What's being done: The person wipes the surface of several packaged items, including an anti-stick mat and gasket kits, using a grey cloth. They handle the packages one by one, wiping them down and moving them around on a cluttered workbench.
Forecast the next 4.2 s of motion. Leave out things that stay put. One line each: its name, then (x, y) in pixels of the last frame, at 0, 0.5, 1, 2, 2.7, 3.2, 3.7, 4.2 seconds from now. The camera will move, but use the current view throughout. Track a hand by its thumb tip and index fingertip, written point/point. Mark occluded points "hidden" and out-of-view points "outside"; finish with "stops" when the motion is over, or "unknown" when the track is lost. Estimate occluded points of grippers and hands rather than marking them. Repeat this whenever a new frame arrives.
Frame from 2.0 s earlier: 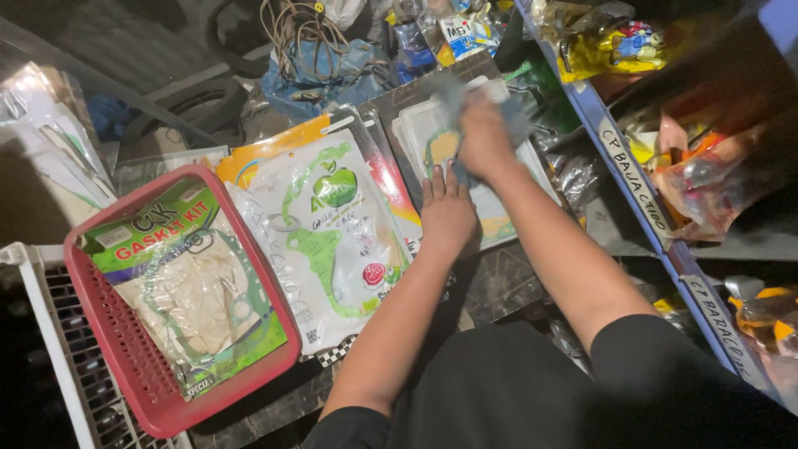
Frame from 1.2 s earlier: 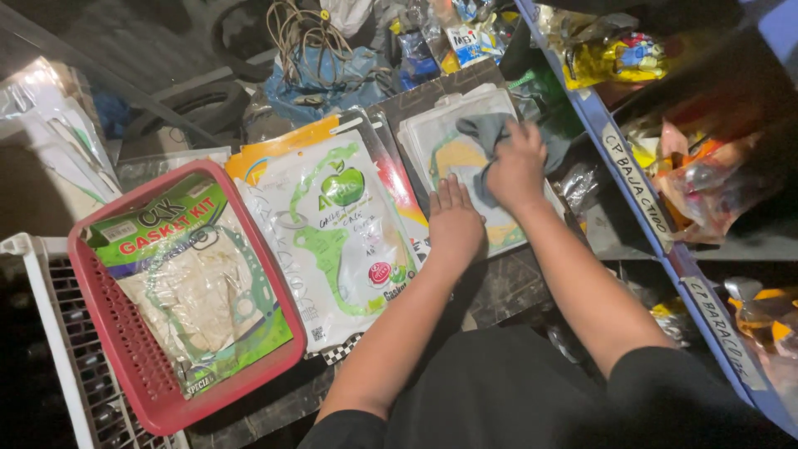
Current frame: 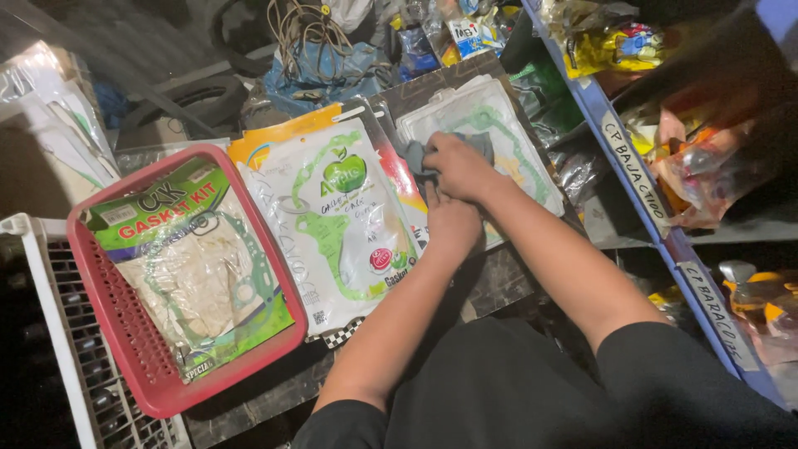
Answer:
grey cloth: (446, 153) (511, 165) (503, 206) (486, 166) (512, 146) (502, 137) (531, 173) (536, 168)
left hand: (481, 214)/(459, 207) (487, 221)/(462, 188) (472, 214)/(460, 186) (467, 209)/(467, 191) (464, 212)/(464, 188) (468, 216)/(465, 188) (465, 212)/(465, 187) (472, 223)/(465, 186)
right hand: (442, 175)/(429, 169) (500, 173)/(500, 163) (486, 219)/(493, 209) (474, 183)/(466, 169) (488, 159)/(498, 141) (484, 146)/(476, 133) (533, 181)/(534, 162) (539, 173)/(555, 152)

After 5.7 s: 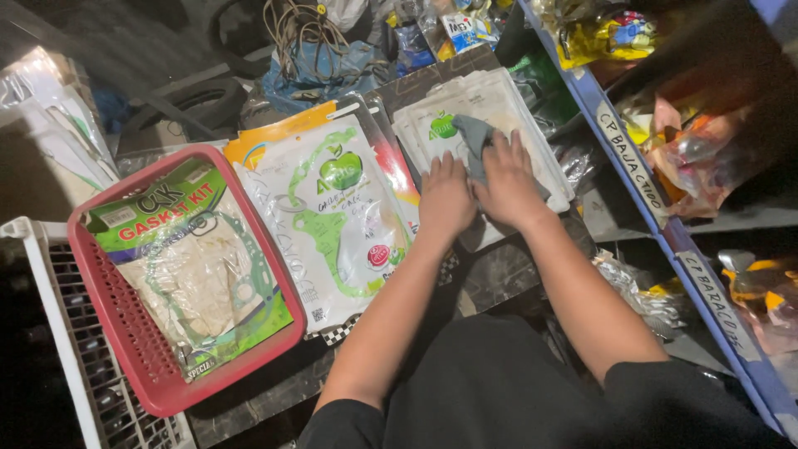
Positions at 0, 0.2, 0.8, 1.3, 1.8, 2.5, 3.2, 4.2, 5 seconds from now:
grey cloth: (484, 148) (490, 164) (497, 146) (456, 142) (481, 170) (466, 176) (428, 144) (454, 121) (479, 158)
left hand: (469, 183)/(458, 160) (461, 195)/(454, 172) (459, 198)/(448, 182) (450, 201)/(449, 188) (451, 199)/(453, 190) (451, 201)/(452, 188) (450, 205)/(449, 194) (448, 201)/(448, 179) (448, 202)/(449, 187)
right hand: (474, 184)/(486, 153) (486, 171)/(477, 147) (498, 155)/(496, 127) (459, 148)/(440, 136) (480, 177)/(468, 174) (484, 207)/(470, 179) (444, 160)/(417, 139) (466, 120)/(460, 107) (485, 172)/(491, 157)

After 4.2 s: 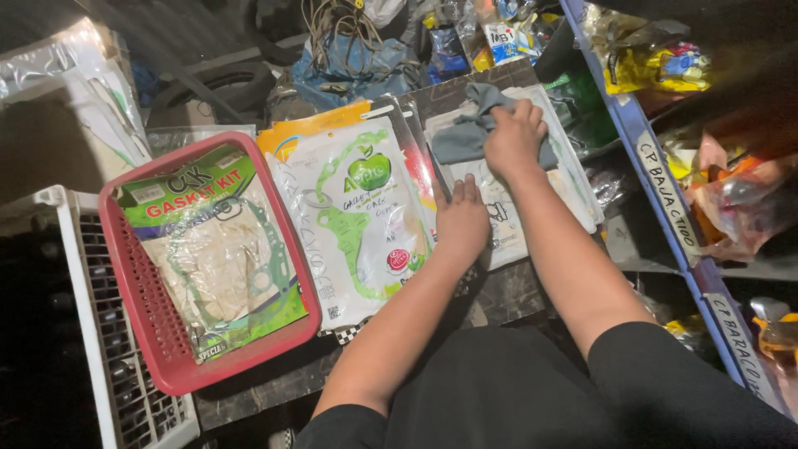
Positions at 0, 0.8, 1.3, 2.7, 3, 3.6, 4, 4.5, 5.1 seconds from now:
grey cloth: (484, 130) (506, 170) (509, 159) (505, 145) (446, 157) (378, 191) (385, 191) (468, 171) (526, 182)
white packet with green and orange gaskets: (509, 177) (509, 177) (509, 177) (496, 169) (432, 183) (366, 214) (362, 221) stops
left hand: (472, 211)/(473, 189) (472, 212)/(473, 197) (505, 229)/(478, 191) (513, 208)/(473, 170) (460, 213)/(414, 184) (386, 230)/(341, 216) (400, 227)/(355, 210) (479, 212)/(437, 182) (528, 218)/(497, 183)
right hand: (496, 131)/(492, 117) (511, 185)/(519, 171) (514, 175)/(527, 156) (518, 160)/(527, 145) (463, 166)/(469, 150) (396, 202)/(394, 187) (402, 203)/(401, 189) (481, 187)/(484, 173) (535, 199)/(537, 185)

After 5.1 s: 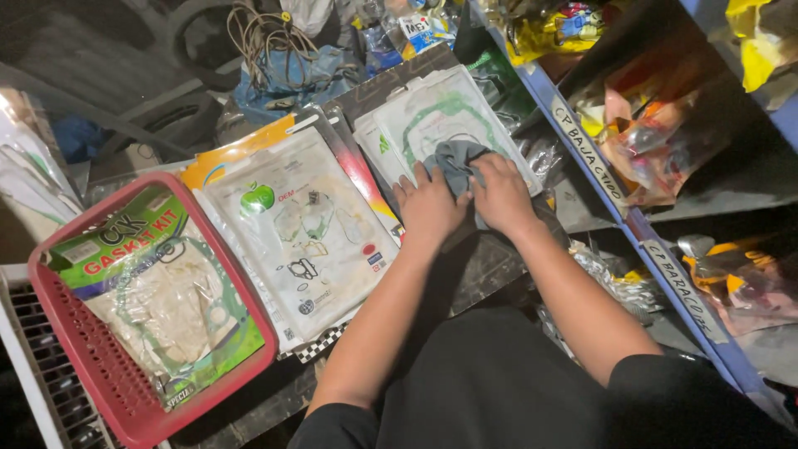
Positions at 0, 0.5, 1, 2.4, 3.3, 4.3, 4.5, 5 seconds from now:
grey cloth: (460, 165) (459, 143) (406, 130) (392, 143) (438, 156) (484, 124) (473, 115) (449, 137)
white packet with green gasket and black rings: (458, 143) (458, 143) (458, 143) (458, 143) (458, 143) (446, 133) (429, 120) (419, 152)
left hand: (468, 199)/(433, 171) (457, 201)/(422, 173) (453, 212)/(418, 186) (441, 199)/(415, 185) (444, 198)/(420, 181) (476, 186)/(444, 160) (478, 164)/(463, 143) (450, 173)/(405, 136)
right hand: (472, 180)/(472, 166) (461, 157)/(471, 134) (421, 145)/(406, 128) (405, 161)/(390, 144) (448, 180)/(444, 160) (499, 142)/(502, 118) (492, 146)/(488, 120) (469, 152)/(454, 136)

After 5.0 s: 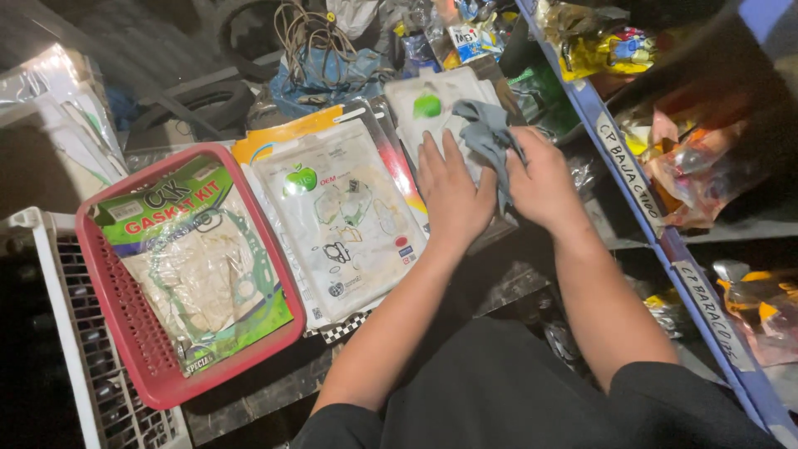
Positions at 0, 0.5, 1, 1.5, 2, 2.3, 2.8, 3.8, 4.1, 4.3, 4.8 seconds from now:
grey cloth: (491, 137) (450, 157) (450, 150) (455, 108) (443, 103) (462, 99) (466, 143) (486, 137) (488, 136) (493, 136) (515, 130)
left hand: (487, 173)/(446, 133) (459, 194)/(436, 174) (459, 192)/(433, 178) (460, 210)/(434, 178) (458, 207)/(435, 179) (457, 205)/(434, 178) (452, 198)/(433, 178) (478, 178)/(450, 160) (483, 170)/(459, 153) (484, 168)/(462, 154) (484, 163)/(462, 149)
right hand: (510, 154)/(496, 137) (469, 190)/(461, 164) (458, 183)/(452, 160) (448, 136)/(450, 118) (443, 123)/(448, 102) (459, 121)/(466, 104) (471, 166)/(473, 142) (489, 165)/(496, 143) (497, 157)/(502, 142) (503, 150)/(504, 138) (521, 141)/(515, 133)

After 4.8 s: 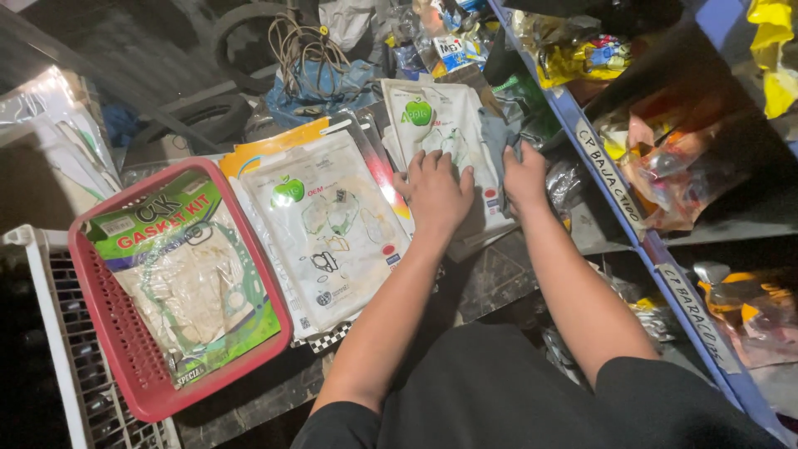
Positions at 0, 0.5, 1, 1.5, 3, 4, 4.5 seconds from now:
grey cloth: (501, 137) (492, 143) (445, 160) (381, 184) (453, 164) (502, 156) (504, 160)
white packet with green gasket and black rings: (446, 160) (435, 162) (389, 175) (335, 207) (317, 227) stops
small yellow gasket: (514, 167) (514, 167) (514, 167) (514, 167) (514, 167) (471, 172) (470, 166)
left hand: (469, 171)/(448, 157) (459, 169)/(437, 156) (404, 184)/(382, 175) (343, 212)/(319, 207) (447, 200)/(425, 175) (463, 190)/(437, 161) (472, 182)/(453, 171)
right hand: (507, 149)/(501, 141) (499, 147)/(493, 141) (454, 159)/(445, 155) (389, 185)/(379, 183) (462, 179)/(464, 165) (507, 168)/(511, 155) (510, 166)/(508, 161)

